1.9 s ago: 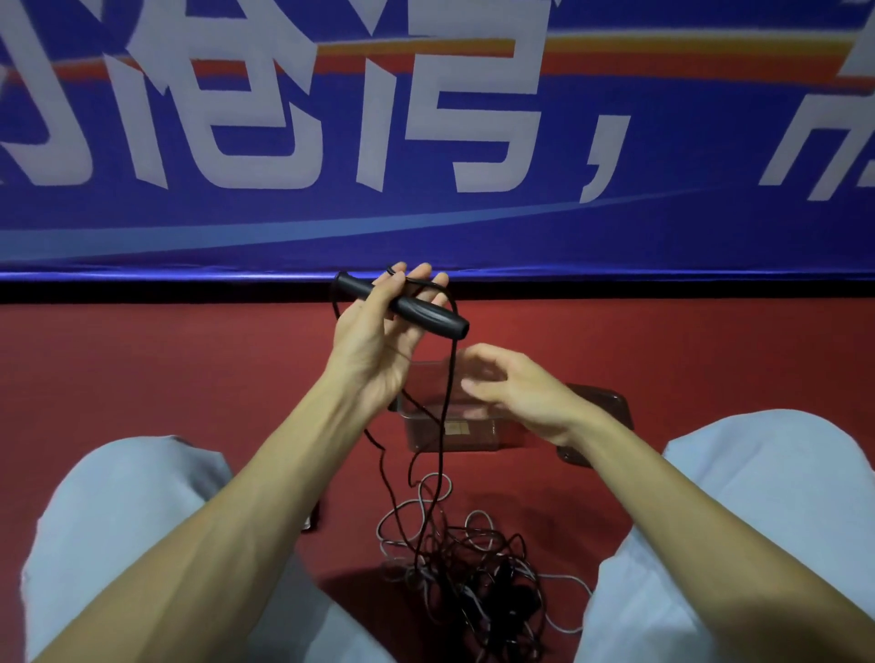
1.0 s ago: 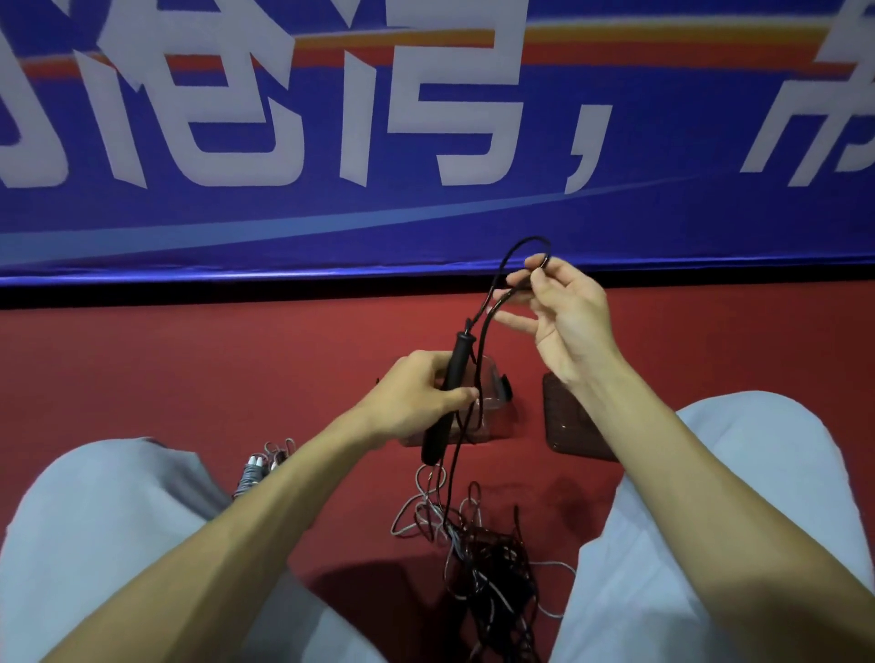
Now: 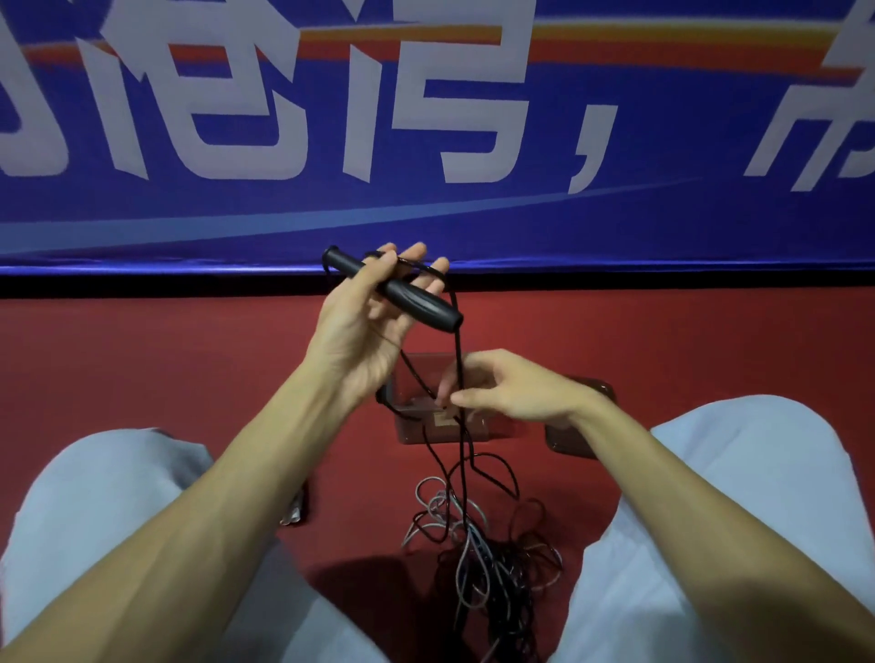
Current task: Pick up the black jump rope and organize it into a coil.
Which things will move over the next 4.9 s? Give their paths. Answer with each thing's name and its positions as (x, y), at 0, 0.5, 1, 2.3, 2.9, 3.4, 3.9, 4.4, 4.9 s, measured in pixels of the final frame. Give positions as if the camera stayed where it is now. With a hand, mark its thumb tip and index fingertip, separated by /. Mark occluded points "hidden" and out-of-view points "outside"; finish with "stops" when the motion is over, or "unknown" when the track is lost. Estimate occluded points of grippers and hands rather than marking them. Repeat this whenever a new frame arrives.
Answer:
black jump rope: (403, 295) (423, 347) (451, 377) (413, 337) (458, 383) (454, 371) (396, 310) (434, 372) (441, 369)
left hand: (397, 253)/(399, 252) (446, 335)/(454, 329) (475, 368)/(479, 366) (431, 313)/(437, 311) (485, 381)/(489, 381) (477, 362)/(486, 358) (398, 276)/(395, 274) (462, 365)/(469, 342) (463, 359)/(466, 350)
right hand: (453, 396)/(442, 396) (490, 317)/(487, 309) (542, 272)/(544, 273) (467, 330)/(463, 325) (539, 267)/(538, 267) (520, 279)/(515, 282) (446, 385)/(442, 369) (490, 313)/(494, 302) (515, 280)/(516, 281)

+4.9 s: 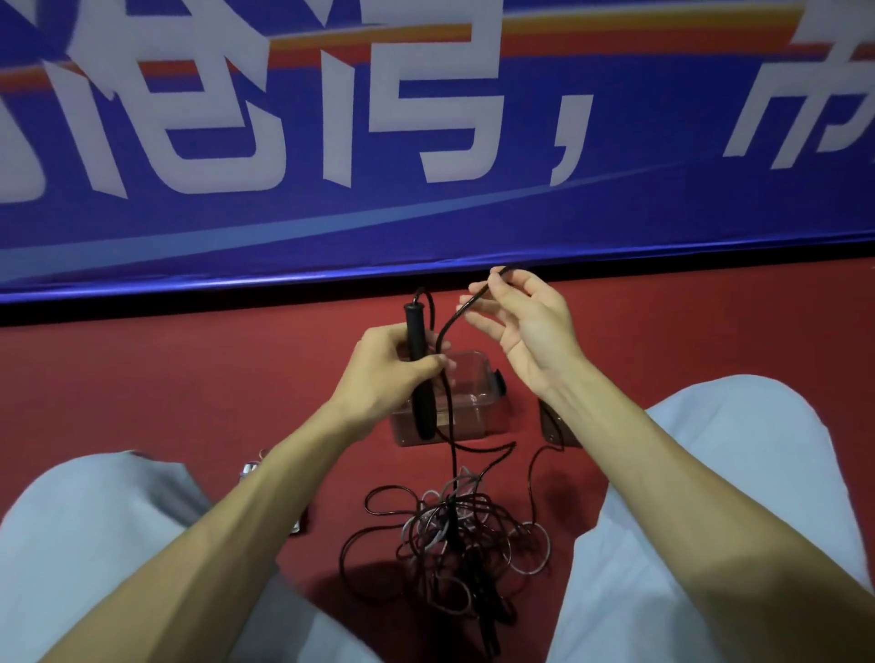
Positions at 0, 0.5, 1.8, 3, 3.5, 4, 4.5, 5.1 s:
black jump rope: (421, 370) (387, 326) (435, 395) (438, 379) (432, 373) (432, 364) (440, 354) (427, 321)
left hand: (443, 358)/(445, 350) (392, 294)/(386, 283) (441, 389)/(442, 390) (457, 349)/(456, 354) (459, 362)/(447, 368) (432, 365)/(425, 360) (434, 372)/(430, 360) (422, 342)/(419, 351)
right hand: (489, 277)/(490, 277) (436, 405)/(427, 406) (508, 284)/(513, 286) (490, 296)/(479, 301) (462, 320)/(462, 321) (449, 314)/(459, 333) (461, 305)/(490, 335) (485, 267)/(471, 341)

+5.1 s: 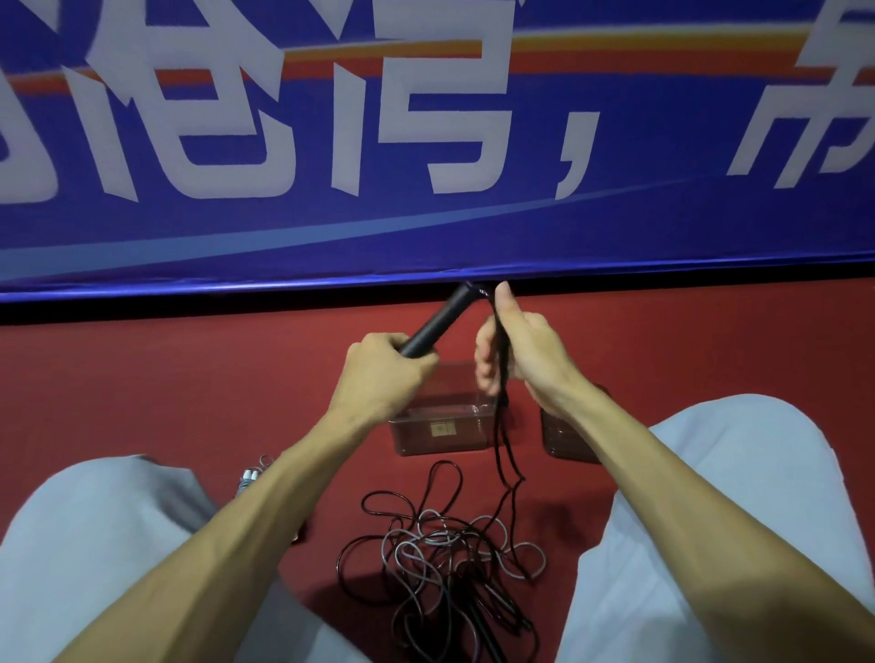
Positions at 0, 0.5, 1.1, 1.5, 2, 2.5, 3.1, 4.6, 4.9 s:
black jump rope: (435, 332) (322, 296) (433, 374) (481, 395) (452, 348) (382, 335) (450, 403) (427, 321) (410, 325)
left hand: (429, 353)/(426, 362) (343, 269)/(343, 296) (447, 335)/(422, 394) (482, 379)/(462, 413) (411, 333)/(441, 338) (352, 319)/(361, 357) (428, 367)/(410, 402) (397, 308)/(415, 309) (388, 308)/(389, 330)
right hand: (494, 281)/(479, 354) (410, 414)/(429, 441) (466, 360)/(471, 359) (460, 372)/(472, 352) (473, 348)/(456, 355) (444, 416)/(453, 422) (454, 353)/(450, 366) (452, 370)/(431, 371) (485, 428)/(478, 431)

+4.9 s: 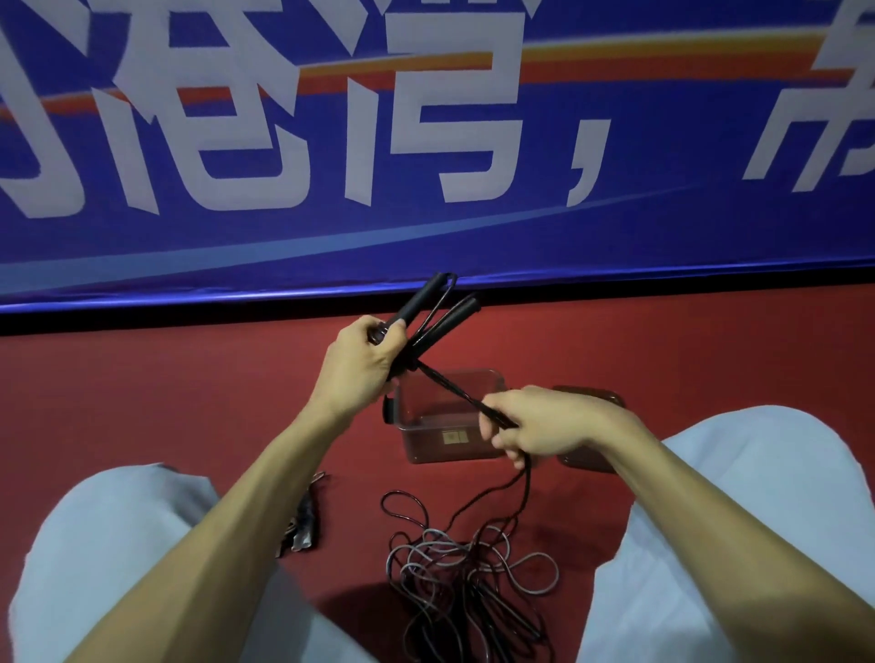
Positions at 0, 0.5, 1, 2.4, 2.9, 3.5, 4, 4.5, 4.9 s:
black jump rope: (421, 335) (461, 405) (470, 415) (440, 345) (443, 385) (467, 405) (475, 400) (447, 343) (434, 338)
left hand: (400, 318)/(401, 340) (454, 410)/(449, 404) (450, 440)/(444, 415) (431, 353)/(424, 340) (437, 416)/(425, 375) (458, 437)/(466, 386) (469, 416)/(469, 399) (431, 348)/(457, 341) (427, 334)/(439, 339)
right hand: (497, 437)/(489, 440) (482, 362)/(470, 358) (470, 371)/(470, 377) (498, 438)/(500, 448) (476, 440)/(477, 443) (480, 369)/(468, 378) (476, 367)/(492, 373) (470, 377)/(476, 385) (502, 416)/(502, 418)

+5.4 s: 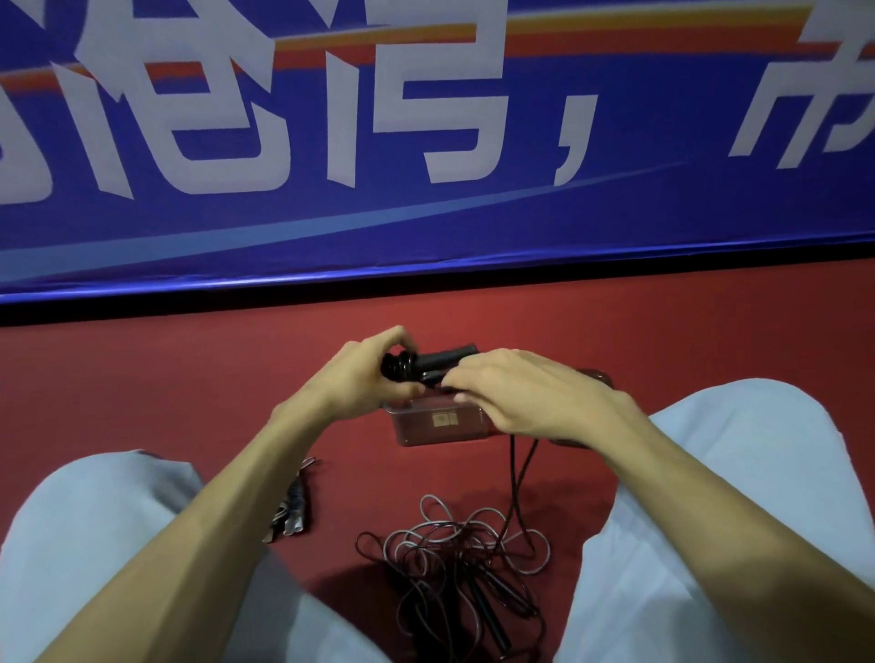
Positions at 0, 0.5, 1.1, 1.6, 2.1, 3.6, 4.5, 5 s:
black jump rope: (427, 366) (451, 387) (461, 371) (437, 337) (426, 349) (432, 335) (442, 393) (454, 386)
left hand: (422, 388)/(416, 359) (435, 413)/(450, 373) (447, 385)/(460, 379) (435, 330)/(449, 317) (431, 371)/(414, 349) (435, 332)/(448, 296) (430, 411)/(453, 366) (472, 407)/(470, 356)
right hand: (452, 394)/(450, 399) (462, 350)/(455, 354) (472, 318)/(467, 343) (468, 383)/(467, 386) (463, 387)/(469, 395) (459, 370)/(465, 375) (449, 372)/(444, 369) (456, 351)/(462, 372)

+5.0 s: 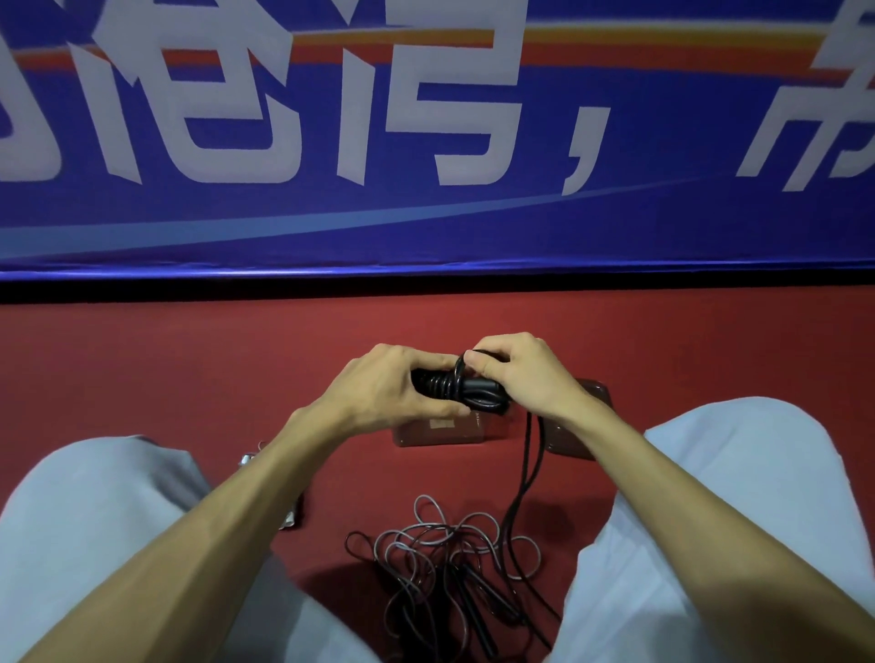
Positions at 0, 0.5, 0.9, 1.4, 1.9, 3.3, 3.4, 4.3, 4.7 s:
black jump rope: (458, 388) (434, 350) (415, 343) (433, 387) (454, 391) (418, 352) (423, 366) (457, 385) (444, 379)
left hand: (476, 410)/(475, 359) (446, 332)/(454, 293) (429, 328)/(432, 317) (434, 413)/(440, 372) (478, 413)/(461, 368) (429, 358)/(423, 329) (437, 380)/(436, 344) (471, 394)/(473, 369) (460, 364)/(478, 349)
right hand: (462, 353)/(466, 375) (475, 320)/(473, 352) (474, 379)/(487, 384) (456, 378)/(451, 379) (460, 370)/(469, 377) (453, 385)/(451, 383) (450, 386)/(446, 378) (477, 343)/(459, 343) (491, 342)/(512, 379)

